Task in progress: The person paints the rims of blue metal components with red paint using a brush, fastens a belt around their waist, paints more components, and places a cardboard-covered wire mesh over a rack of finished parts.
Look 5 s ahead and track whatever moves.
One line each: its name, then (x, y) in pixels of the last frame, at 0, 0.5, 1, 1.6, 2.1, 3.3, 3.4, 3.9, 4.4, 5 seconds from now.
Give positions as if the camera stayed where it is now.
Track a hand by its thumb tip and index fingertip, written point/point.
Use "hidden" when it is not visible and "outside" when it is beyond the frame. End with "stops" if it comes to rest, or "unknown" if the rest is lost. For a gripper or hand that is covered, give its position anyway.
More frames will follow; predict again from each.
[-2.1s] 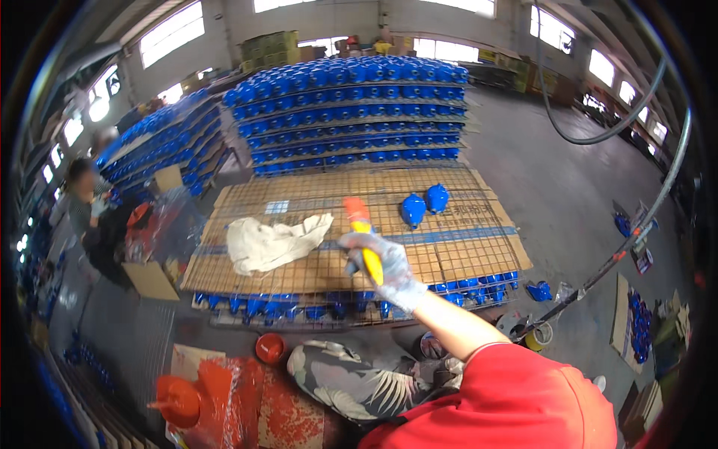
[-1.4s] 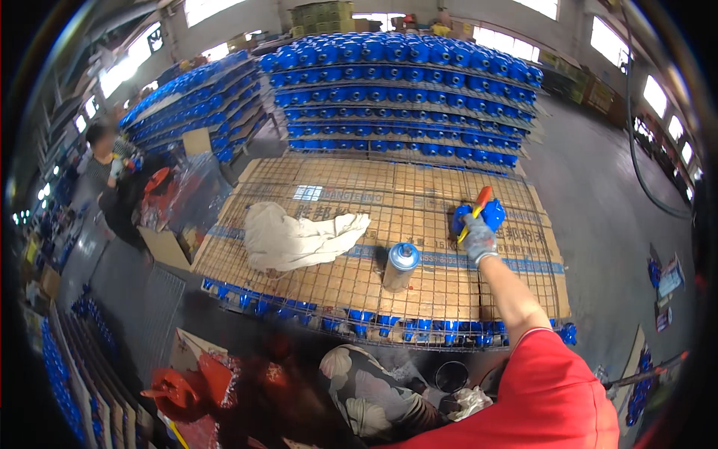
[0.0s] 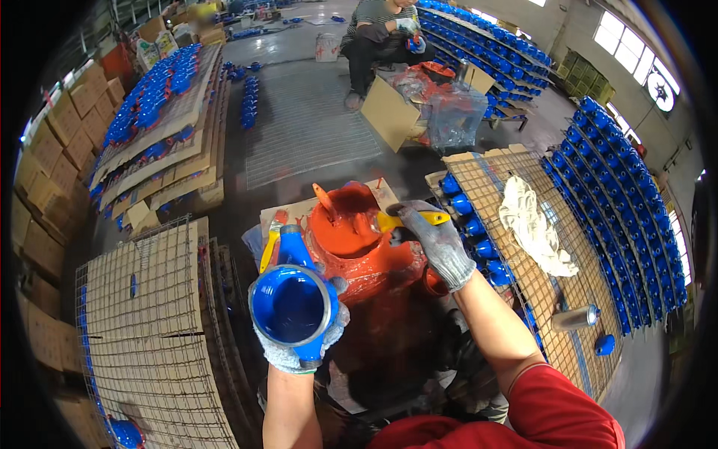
wide yellow-handled paintbrush: (390, 222) (364, 280) hidden hidden (364, 291) stops
blue metal valve housing: (293, 301) (349, 300) (320, 277) (402, 294) (312, 314) (454, 320) (467, 320) (380, 338) (338, 296) (330, 289)
silver spray can with blue top: (574, 319) (574, 319) (574, 319) (574, 319) (574, 319) (574, 319) (574, 319) (608, 308) (486, 332) (383, 334)
left hand: (263, 285)/(307, 269) (356, 300)/(337, 258) (275, 255)/(329, 245) (358, 264)/(394, 247) (271, 300)/(305, 274) (456, 262)/(475, 282) (457, 254)/(477, 273) (318, 296)/(367, 285) (290, 262)/(341, 260) (286, 254)/(319, 246)
right hand: (404, 211)/(392, 211) (387, 288)/(379, 261) (536, 342)/(527, 349) (481, 413)/(486, 407) (471, 397)/(474, 393) (562, 350)/(582, 342) (575, 323)/(598, 317) (622, 308)/(634, 297) (504, 304)/(515, 261) (355, 343)/(356, 289)

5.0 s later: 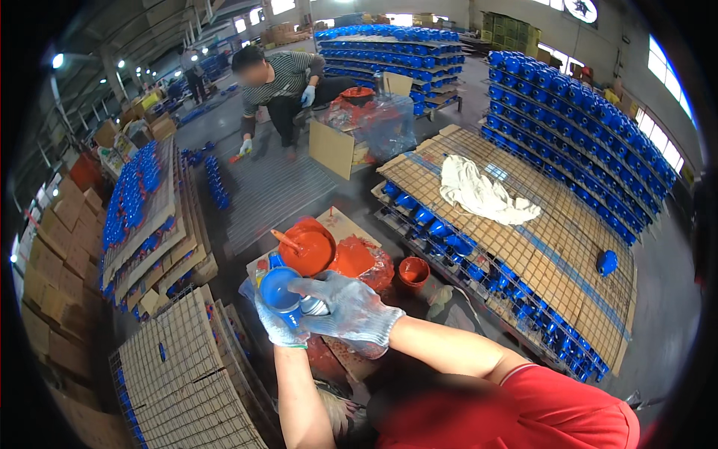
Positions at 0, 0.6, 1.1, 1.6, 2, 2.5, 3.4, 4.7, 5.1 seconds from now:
wide yellow-handled paintbrush: (317, 292) (317, 292) (317, 292) (332, 298) (345, 302) (353, 233) (358, 234) (354, 272) (347, 289)
blue metal valve housing: (280, 292) (282, 290) (275, 299) (286, 305) (319, 319) (246, 303) (290, 297) (307, 305) (310, 309)
silver spray can with blue top: (334, 318) (342, 315) (543, 241) (557, 259) stops
left hand: (257, 283)/(278, 271) (266, 278)/(287, 268) (254, 292)/(276, 272) (260, 297)/(300, 279) (294, 309)/(328, 289) (223, 304)/(242, 279) (261, 301)/(284, 286) (336, 313)/(294, 299) (278, 308)/(299, 294)
right hand: (307, 325)/(295, 286) (319, 318)/(312, 277) (544, 220)/(564, 201) (523, 226)/(535, 200) (342, 316)/(331, 303) (338, 242)/(337, 241) (366, 230)/(355, 229) (354, 289)/(344, 270) (357, 307)/(340, 294)

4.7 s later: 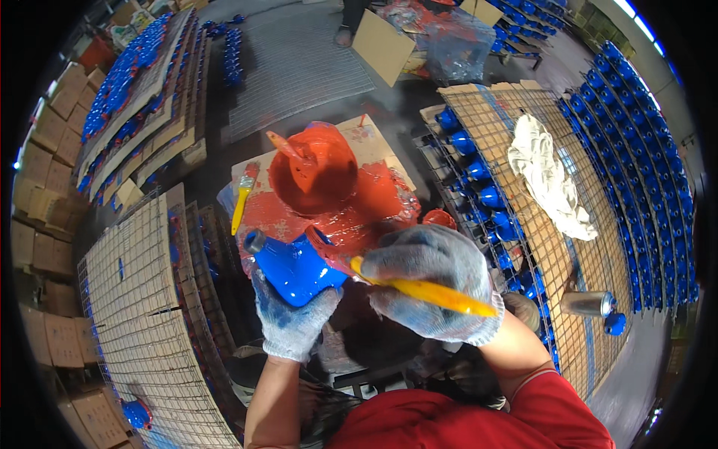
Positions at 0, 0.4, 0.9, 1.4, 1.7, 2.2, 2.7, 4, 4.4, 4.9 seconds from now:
wide yellow-handled paintbrush: (387, 278) (367, 305) (411, 263) (390, 227) (386, 249) (372, 297) (405, 266) (397, 246) (401, 209) (389, 239)
blue metal valve housing: (294, 267) (296, 276) (283, 304) (323, 282) (335, 286) (297, 275) (287, 285) (333, 312) (315, 301) (359, 299)
left hand: (333, 292)/(277, 250) (248, 270)/(287, 242) (270, 280)/(327, 285) (352, 313)/(294, 258) (358, 315)/(302, 259) (286, 279)/(289, 245) (245, 267)/(306, 250) (288, 290)/(323, 267) (285, 278)/(344, 269) (350, 283)/(358, 271)
right hand: (375, 299)/(372, 274) (372, 330)/(351, 317) (420, 292)/(420, 271) (386, 248)/(385, 222) (375, 269)/(380, 245) (370, 314)/(359, 298) (417, 290)/(409, 273) (398, 271)/(396, 251) (404, 226)/(401, 207) (397, 260)/(388, 238)

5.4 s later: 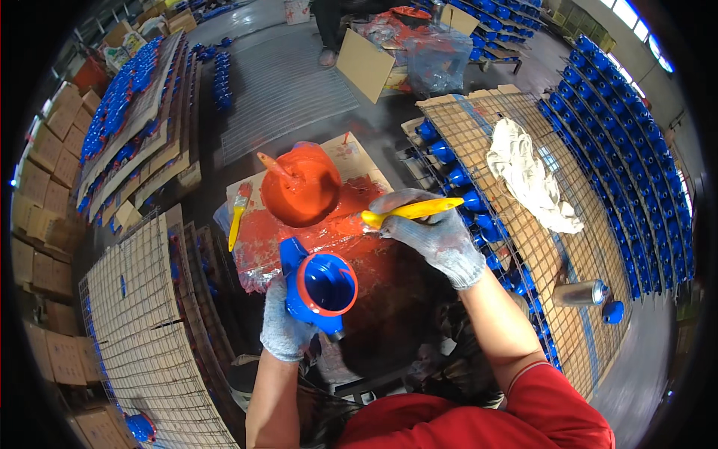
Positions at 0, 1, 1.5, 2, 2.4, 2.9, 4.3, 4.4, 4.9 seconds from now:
wide yellow-handled paintbrush: (387, 216) (374, 235) (379, 248) (394, 243) (387, 243) (387, 213) (607, 312) stops
blue metal valve housing: (317, 288) (360, 300) (333, 308) (329, 338) (328, 308) (294, 294) hidden hidden hidden
left hand: (265, 276)/(299, 263) (371, 321)/(354, 275) (307, 288)/(327, 272) (273, 337)/(338, 290) (272, 279)/(320, 264) (253, 275)/(308, 253) unknown
right hand: (382, 226)/(379, 211) (362, 248)/(376, 241) (377, 268)/(377, 251) (402, 262)/(395, 246) (391, 258)/(386, 241) (391, 220)/(386, 205) (596, 311)/(603, 303) (599, 320)/(607, 312) (599, 316)/(610, 305)

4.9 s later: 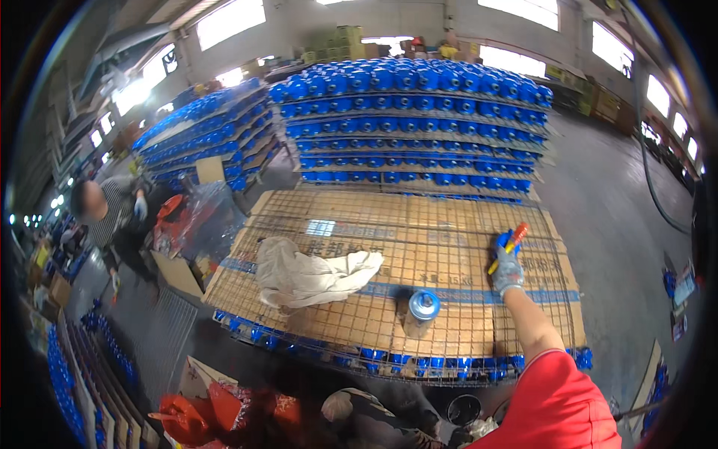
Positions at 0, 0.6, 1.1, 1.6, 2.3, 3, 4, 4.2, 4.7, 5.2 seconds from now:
wide yellow-handled paintbrush: (508, 247) (472, 206) (171, 428) (194, 410) (181, 400) (186, 448) outside (192, 442) (204, 422) (209, 441)
blue metal valve housing: (506, 244) (445, 242) outside outside outside outside outside outside outside outside
left hand: outside outside outside/(212, 446) outside outside outside outside outside outside outside
right hand: (499, 267)/(498, 247) (455, 235)/(451, 222) (173, 440)/(168, 428) (196, 415)/(194, 410) (185, 401)/(178, 393) outside outside outside/(195, 444) (204, 435)/(212, 424) outside/(207, 444)

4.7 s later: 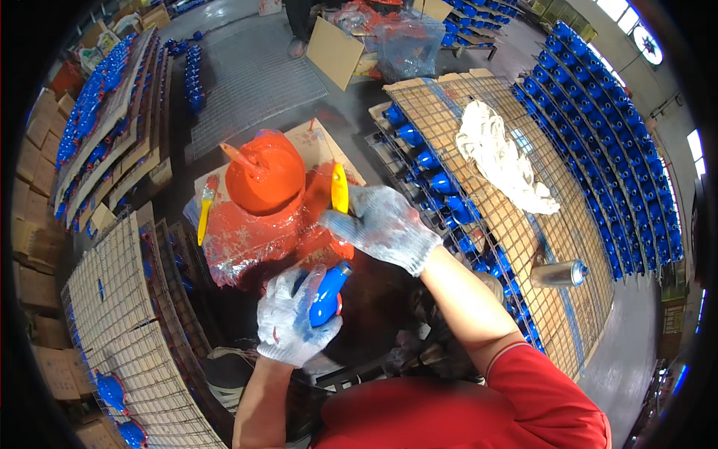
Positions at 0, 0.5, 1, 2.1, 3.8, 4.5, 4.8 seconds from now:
wide yellow-handled paintbrush: (340, 205) (336, 237) (345, 214) (361, 193) (363, 222) (394, 194) (452, 254)
blue metal valve housing: (324, 295) (306, 291) (267, 305) (319, 272) (306, 304) (280, 285) (270, 338)
left hand: (333, 319)/(320, 271) (316, 305)/(291, 262) (240, 277)/(282, 256) (332, 293)/(293, 252) (319, 300)/(319, 274) (218, 263)/(266, 234) (198, 347)/(254, 272)
right hand: (325, 221)/(343, 214) (324, 252)/(327, 239) (350, 229)/(345, 213) (345, 206)/(357, 200) (368, 238)/(362, 222) (405, 195)/(392, 180) (469, 244)/(456, 236)

